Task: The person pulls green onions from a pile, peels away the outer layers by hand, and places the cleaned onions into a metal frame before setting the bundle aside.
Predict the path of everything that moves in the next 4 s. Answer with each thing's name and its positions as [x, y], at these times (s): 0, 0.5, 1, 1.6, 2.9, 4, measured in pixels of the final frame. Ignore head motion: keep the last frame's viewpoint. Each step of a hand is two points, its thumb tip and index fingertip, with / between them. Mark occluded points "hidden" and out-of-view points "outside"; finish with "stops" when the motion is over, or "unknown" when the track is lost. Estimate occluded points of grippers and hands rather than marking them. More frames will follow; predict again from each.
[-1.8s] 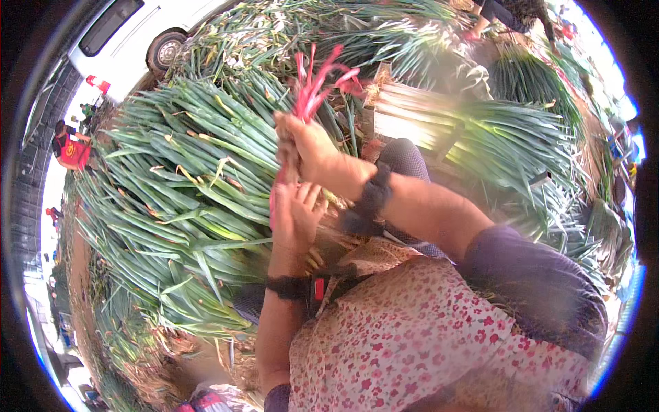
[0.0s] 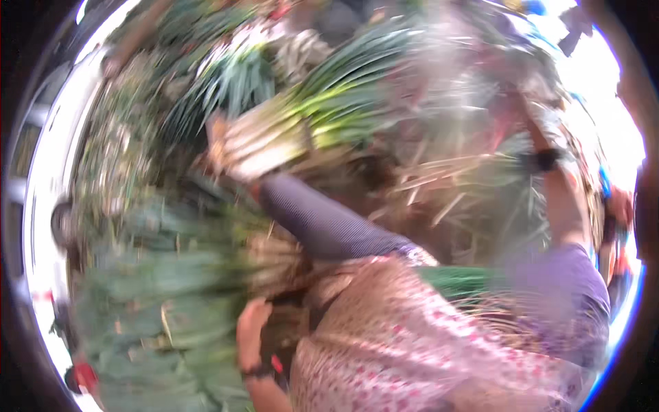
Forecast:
left hand: [264, 311]/[265, 305] [297, 312]/[300, 318] [304, 339]/[311, 337] [269, 349]/[270, 345] [166, 369]/[166, 360] [164, 364]/[162, 337]
right hand: [446, 152]/[443, 149] [309, 153]/[302, 149] [251, 269]/[256, 263] [271, 301]/[265, 294] [193, 374]/[195, 359] [189, 357]/[182, 348]

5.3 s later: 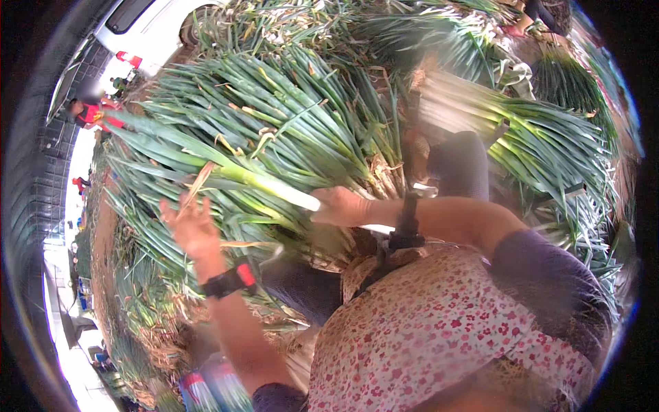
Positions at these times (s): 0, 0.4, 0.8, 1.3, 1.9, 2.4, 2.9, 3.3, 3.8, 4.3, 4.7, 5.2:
green onion: [237, 174] [282, 137] [253, 150] [249, 149] [249, 152] [192, 189] [142, 240] [156, 208] [192, 185] [158, 204] [153, 189] [163, 130]
left hand: [164, 212]/[167, 200] [183, 221]/[187, 210] [232, 144]/[245, 136] [242, 141]/[244, 137] [241, 149]/[236, 138] [166, 178]/[174, 172] [105, 245]/[120, 225] [115, 201]/[128, 185] [160, 167]/[166, 159] [118, 188]/[126, 183] [113, 169]/[122, 165] [142, 93]/[157, 85]
right hand: [314, 217]/[314, 206] [324, 199]/[312, 194] [307, 179]/[298, 167] [294, 181]/[297, 173] [272, 172]/[275, 157] [312, 197]/[304, 186] [393, 226]/[380, 197] [316, 237]/[297, 222] [290, 206]/[283, 219] [409, 238]/[404, 231] [353, 234]/[324, 210] [416, 233]/[416, 229]

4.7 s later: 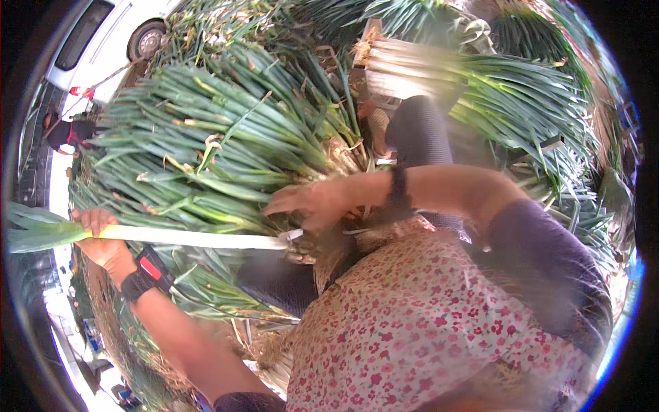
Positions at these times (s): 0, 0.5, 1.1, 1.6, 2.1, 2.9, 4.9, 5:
green onion: [111, 232] [106, 174] [456, 25] [465, 52] [463, 55] [460, 58] hidden hidden
green onion: hidden hidden hidden hidden hidden hidden [236, 180] [211, 192]
left hand: [73, 224]/[79, 218] [79, 144]/[91, 132] [428, 31]/[421, 19] [377, 111]/[375, 108] [383, 115]/[382, 116] [373, 136]/[373, 138] [234, 178]/[227, 166] [196, 189]/[205, 177]
right hand: [307, 233]/[272, 215] [380, 216]/[380, 211] [487, 39]/[471, 19] [491, 61]/[485, 50] [480, 63]/[473, 53] [465, 61]/[464, 56] [245, 178]/[242, 165] [226, 182]/[225, 172]

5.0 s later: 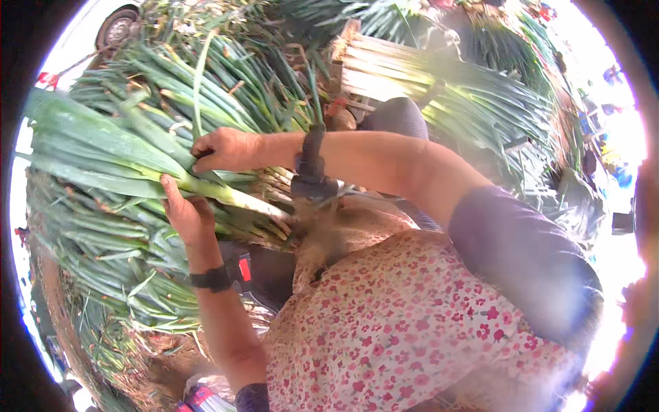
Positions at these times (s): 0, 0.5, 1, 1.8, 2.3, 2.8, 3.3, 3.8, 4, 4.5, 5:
green onion: [180, 181] [145, 300] [163, 264] [170, 158] [211, 152] [72, 206] [155, 156] [200, 135] [181, 151] [94, 189] [164, 175]
left hand: [163, 177]/[173, 165] [112, 303]/[112, 292] outside [151, 137]/[172, 125] [208, 129]/[218, 129] [22, 179]/[40, 162] [115, 149]/[132, 132] [187, 115]/[194, 113] [156, 123]/[161, 122] [62, 175]/[71, 169] [130, 152]/[139, 144]
right hand: [200, 169]/[198, 159] [293, 234]/[288, 208] [225, 266]/[228, 248] [226, 175]/[216, 154] [265, 178]/[261, 175] [356, 185]/[359, 178] [237, 197]/[232, 192] [232, 159]/[238, 152] [245, 158]/[248, 158] [325, 187]/[323, 174] [240, 206]/[242, 200]

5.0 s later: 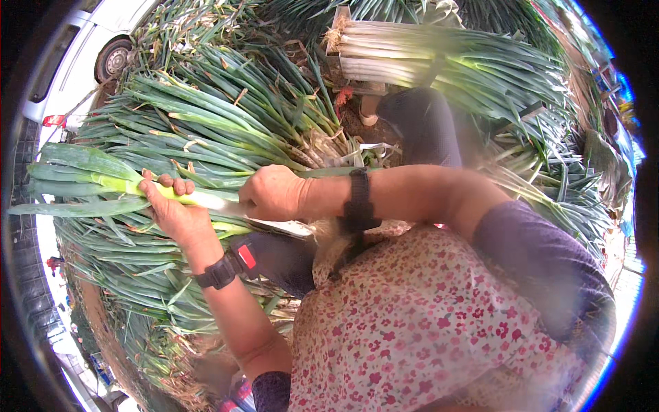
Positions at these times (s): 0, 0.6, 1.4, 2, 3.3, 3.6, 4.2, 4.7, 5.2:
green onion: [177, 195] [145, 205] [150, 181] [133, 186] [363, 87] [453, 62] [439, 37] [423, 34] hidden
green onion: hidden hidden hidden hidden hidden hidden hidden [237, 238] [188, 216]
left hand: [141, 182]/[150, 172] [109, 200]/[122, 184] [114, 171]/[129, 167] [102, 186]/[117, 184] [378, 113]/[366, 110] [388, 136]/[386, 106] [303, 220]/[302, 218] [251, 231]/[245, 233] [190, 215]/[186, 206]
right hand: [253, 211]/[255, 204] [314, 210]/[300, 191] [295, 222]/[282, 207] [302, 223]/[267, 198] [378, 101]/[337, 85] [481, 65]/[464, 54] [457, 39]/[451, 31] [437, 47]/[433, 35] [275, 194]/[266, 173]

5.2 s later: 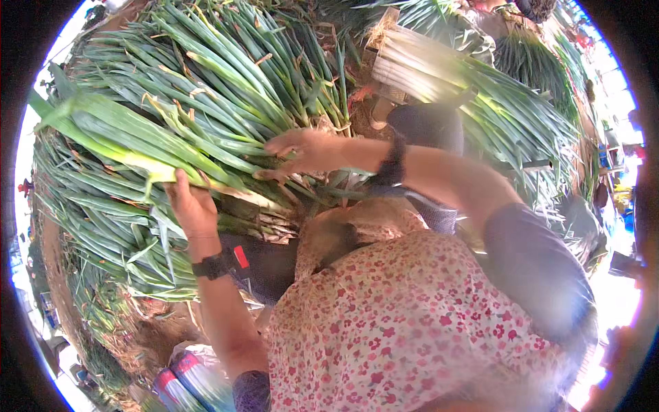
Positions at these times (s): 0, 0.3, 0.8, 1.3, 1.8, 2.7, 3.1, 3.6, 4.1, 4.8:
green onion: [175, 173] [183, 145] [125, 200] [110, 212] [190, 114] [214, 141] [126, 192] [177, 154] [181, 130] [195, 143]
left hand: [178, 173]/[174, 162] [158, 144]/[163, 129] [78, 197]/[92, 194] [85, 210]/[79, 212] [182, 114]/[162, 112] [203, 129]/[213, 133] [99, 169]/[105, 177] [160, 128]/[166, 139] [156, 126]/[171, 113] [187, 124]/[186, 127]
right hand: [280, 172]/[273, 147] [229, 135]/[229, 140] [381, 193]/[358, 166] [445, 166]/[436, 174] [269, 165]/[266, 131] [260, 111]/[257, 118] [400, 211]/[390, 191] [288, 205]/[280, 177] [304, 185]/[288, 198] [273, 200]/[274, 182]

